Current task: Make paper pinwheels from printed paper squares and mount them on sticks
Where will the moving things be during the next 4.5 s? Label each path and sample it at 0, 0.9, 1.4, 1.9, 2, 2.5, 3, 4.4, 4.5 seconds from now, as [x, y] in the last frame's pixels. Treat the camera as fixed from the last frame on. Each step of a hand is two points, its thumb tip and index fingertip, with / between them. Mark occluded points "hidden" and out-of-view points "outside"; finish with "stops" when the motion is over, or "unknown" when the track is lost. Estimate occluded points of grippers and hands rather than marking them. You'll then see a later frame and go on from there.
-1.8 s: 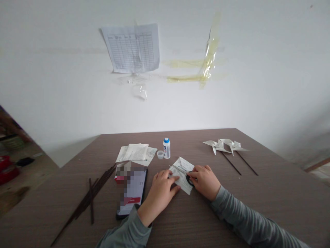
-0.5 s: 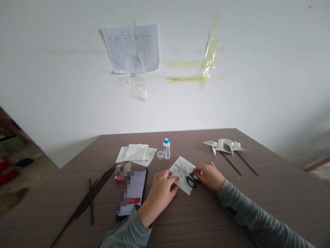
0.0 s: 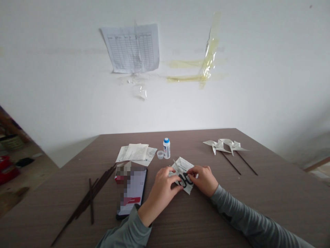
black-handled scissors: [183, 176] [178, 177] [164, 175] [156, 161] stops
left hand: [179, 187]/[182, 183] [173, 187]/[178, 189] [158, 182]/[162, 185] [150, 166]/[154, 169] [151, 165]/[154, 168] [150, 165]/[154, 168] [166, 177]/[172, 170] [162, 179]/[168, 177] [162, 180]/[168, 177]
right hand: [188, 175]/[186, 177] [184, 175]/[183, 176] [188, 174]/[186, 175] [188, 174]/[186, 175] [188, 174]/[186, 175] [189, 174]/[187, 175] [192, 175]/[184, 172] [178, 158]/[166, 151] [176, 158]/[163, 151]

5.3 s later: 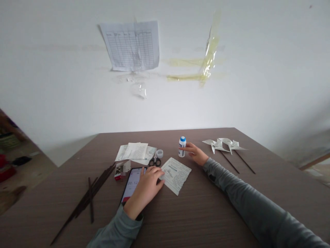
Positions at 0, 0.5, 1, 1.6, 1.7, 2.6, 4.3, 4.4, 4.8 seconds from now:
white glue bottle with blue top: [182, 147] [192, 154] [195, 151] [187, 160] [187, 161] [187, 162] [194, 156] [194, 157] [194, 154]
printed paper square: [175, 175] [178, 176] [180, 177] [183, 178] stops
left hand: [160, 180]/[166, 176] [163, 181]/[168, 177] [166, 182]/[171, 178] [168, 182]/[174, 178] stops
right hand: [188, 154]/[177, 150] [192, 157]/[185, 150] [187, 153]/[192, 159] [181, 164]/[188, 166] [180, 167]/[187, 167] [181, 172]/[187, 170] [184, 162]/[185, 156] [185, 161]/[185, 152] [195, 155]/[188, 146]

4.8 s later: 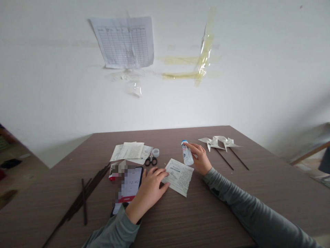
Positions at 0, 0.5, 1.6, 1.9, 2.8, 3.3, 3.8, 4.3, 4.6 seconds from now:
white glue bottle with blue top: [187, 153] [187, 151] [186, 152] [184, 151] [163, 146] stops
printed paper square: [178, 176] [178, 176] [178, 176] [176, 176] [171, 174] stops
left hand: [164, 182]/[169, 176] [164, 182]/[169, 176] [163, 182]/[169, 175] [162, 182]/[168, 175] [156, 179]/[162, 173] [156, 178]/[161, 172] [163, 182]/[167, 175] stops
right hand: [189, 154]/[182, 145] [187, 151]/[183, 151] [183, 158]/[186, 152] [182, 156]/[184, 151] [162, 152]/[161, 146] [174, 153]/[173, 150] [176, 184]/[176, 182] [174, 188]/[173, 180] [175, 183]/[173, 178]

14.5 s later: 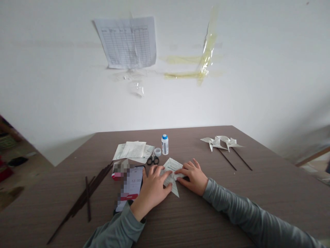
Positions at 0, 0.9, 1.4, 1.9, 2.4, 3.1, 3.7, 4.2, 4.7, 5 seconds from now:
right hand: [177, 178]/[173, 175] [177, 177]/[174, 176] [177, 177]/[173, 176] [178, 176]/[175, 175] [178, 177]/[173, 175] [178, 177]/[174, 177] [178, 179]/[173, 176] [177, 178]/[171, 174] [179, 176]/[172, 171] [183, 169]/[174, 167]

